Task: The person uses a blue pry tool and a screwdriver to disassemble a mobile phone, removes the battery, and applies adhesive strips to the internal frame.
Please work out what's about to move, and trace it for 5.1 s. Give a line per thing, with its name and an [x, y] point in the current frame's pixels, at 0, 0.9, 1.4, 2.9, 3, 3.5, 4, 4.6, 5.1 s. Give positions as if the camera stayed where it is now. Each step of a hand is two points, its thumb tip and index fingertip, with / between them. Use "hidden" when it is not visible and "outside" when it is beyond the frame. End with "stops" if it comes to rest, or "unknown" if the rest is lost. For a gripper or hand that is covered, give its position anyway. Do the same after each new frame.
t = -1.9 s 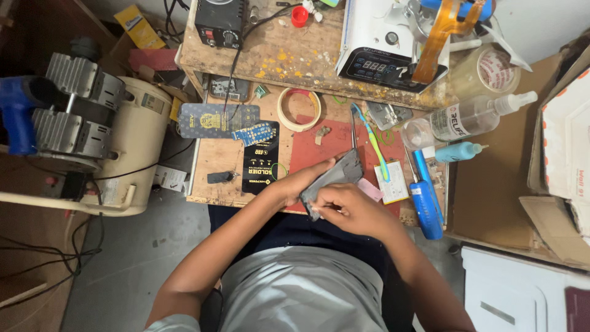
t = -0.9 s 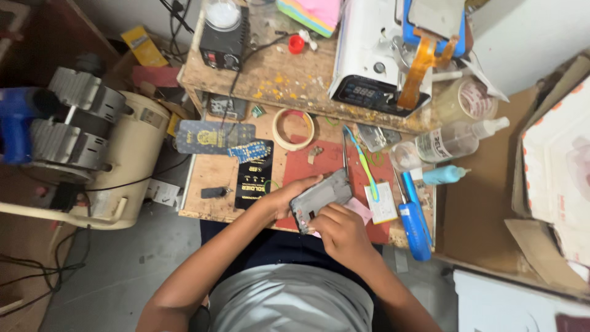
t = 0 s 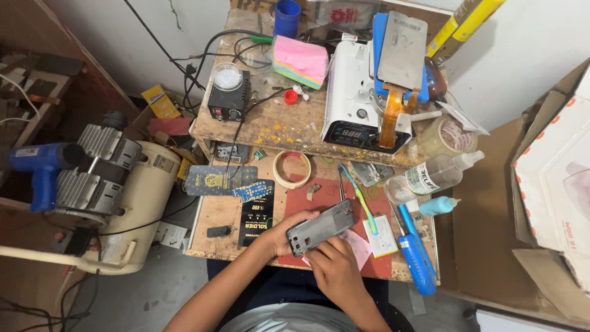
grey phone frame: [320, 227] [323, 217] [358, 264] [319, 232] [318, 237] [322, 242] [319, 242] stops
pink cleaning cloth: [356, 247] [334, 259] [344, 248] stops
phone circuit board: hidden hidden hidden [425, 238] [423, 238] [424, 237] [365, 230] [314, 210] [317, 212]
left hand: [314, 213]/[332, 223] [310, 207]/[343, 219] [327, 247]/[367, 262] [311, 248]/[302, 199] [309, 249]/[303, 201] [315, 251]/[311, 204] [306, 217]/[309, 194] [297, 218]/[300, 198] [303, 220]/[304, 200]
right hand: [310, 261]/[307, 255] [353, 248]/[355, 248] [388, 261]/[408, 294] [417, 242]/[429, 235] [419, 241]/[429, 234] [424, 235]/[431, 232] [379, 238]/[382, 228] [341, 213]/[338, 200] [336, 221]/[330, 207]

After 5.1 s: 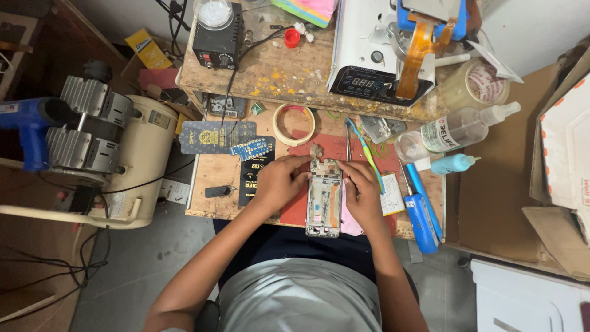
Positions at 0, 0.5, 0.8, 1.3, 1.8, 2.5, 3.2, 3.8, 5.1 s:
right hand: [346, 178]/[340, 163] [347, 178]/[344, 159] [342, 181]/[338, 167] [342, 182]/[335, 171] [337, 186]/[337, 165] [339, 182]/[336, 162] [335, 183]/[329, 161] [342, 180]/[330, 162] [334, 180]/[325, 155]

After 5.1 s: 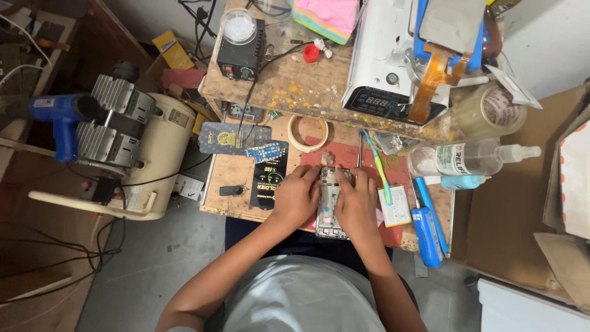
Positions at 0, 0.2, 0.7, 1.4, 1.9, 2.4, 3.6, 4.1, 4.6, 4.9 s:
clear spray bottle: [471, 158] [471, 158] [471, 158] [486, 146] [463, 149] stops
white phone battery: [395, 206] [395, 206] [395, 206] [395, 206] [395, 206] [395, 206] [397, 203] [419, 209] [369, 212] [363, 214]
left hand: [319, 183]/[320, 166] [318, 183]/[319, 167] [320, 184]/[322, 166] [320, 185]/[318, 171] [321, 184]/[317, 172] [319, 189]/[316, 174] [319, 187]/[316, 173] [318, 189]/[316, 174] [315, 196]/[313, 181] [320, 219]/[313, 195]
right hand: [344, 193]/[337, 168] [344, 191]/[339, 166] [343, 193]/[343, 175] [449, 156]/[505, 146] [428, 160]/[484, 147] [433, 163]/[491, 152] [382, 212]/[409, 193] [426, 211]/[427, 211] [372, 221]/[384, 192] [366, 210]/[375, 199]

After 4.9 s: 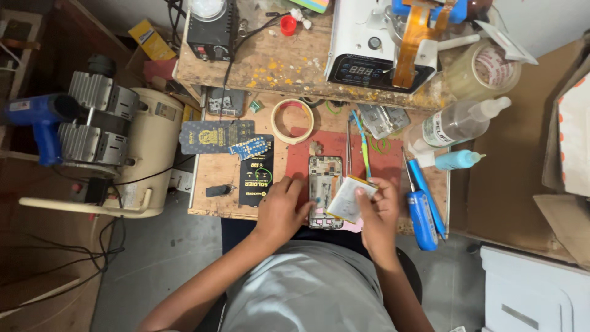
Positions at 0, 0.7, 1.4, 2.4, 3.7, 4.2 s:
grey phone frame: [324, 192] [318, 201] [312, 203] [326, 171] [327, 180] [326, 177]
white phone battery: [351, 199] [328, 189] [320, 199] [330, 164] [327, 182] [338, 187]
left hand: [311, 205]/[302, 181] [296, 211]/[307, 198] [305, 200]/[299, 197] [315, 171]/[312, 173] [313, 200]/[315, 182] [313, 206]/[317, 178]
right hand: [358, 191]/[367, 180] [349, 184]/[353, 181] [322, 213]/[333, 171] [342, 187]/[347, 176] [325, 213]/[333, 183] [346, 191]/[361, 166]

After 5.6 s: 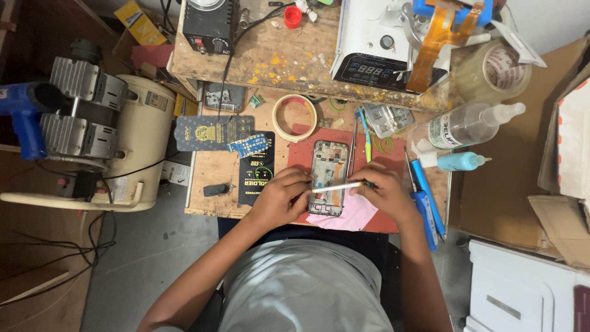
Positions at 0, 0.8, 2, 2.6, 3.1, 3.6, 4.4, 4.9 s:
white phone battery: [337, 186] [330, 182] [324, 185] stops
left hand: [308, 194]/[309, 189] [315, 197]/[315, 175] [313, 199]/[316, 177] [311, 198]/[320, 178] [315, 202]/[320, 180] [317, 203]/[319, 182] [316, 203]/[320, 182] [309, 199]/[317, 176]
right hand: [355, 189]/[354, 181] [335, 181]/[331, 152] [339, 200]/[343, 167] [330, 197]/[335, 175] [329, 199]/[333, 177] [334, 200]/[335, 179] [334, 196]/[332, 180] [320, 204]/[324, 177]

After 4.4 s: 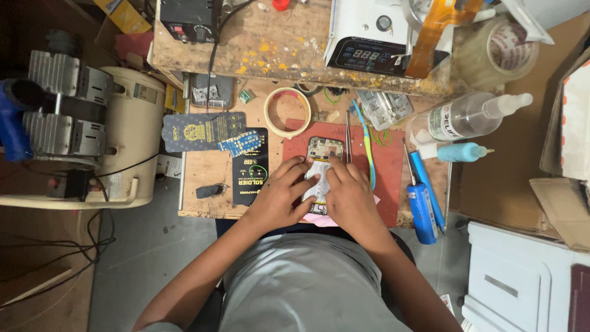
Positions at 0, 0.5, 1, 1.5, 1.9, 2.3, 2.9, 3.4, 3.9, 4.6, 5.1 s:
metal tweezers: [348, 138] [348, 138] [348, 138] [348, 138] [348, 138] [351, 145] [352, 142] [400, 151] [396, 184] [371, 194] [358, 164]
left hand: [313, 200]/[317, 178] [307, 196]/[314, 172] [307, 200]/[315, 177] [307, 202]/[316, 179] [309, 199]/[315, 177] [322, 223]/[315, 182] [333, 214]/[316, 179] [324, 215]/[314, 181] [318, 215]/[321, 174] [324, 203]/[324, 170] [325, 203]/[325, 169]
right hand: [332, 191]/[330, 175] [318, 201]/[321, 172] [321, 202]/[323, 174] [321, 203]/[329, 172] [320, 209]/[326, 187] [348, 169]/[355, 164] [348, 159]/[355, 161] [383, 157]/[385, 152] [365, 170]/[367, 165] [347, 178]/[348, 174] [346, 180]/[357, 189]

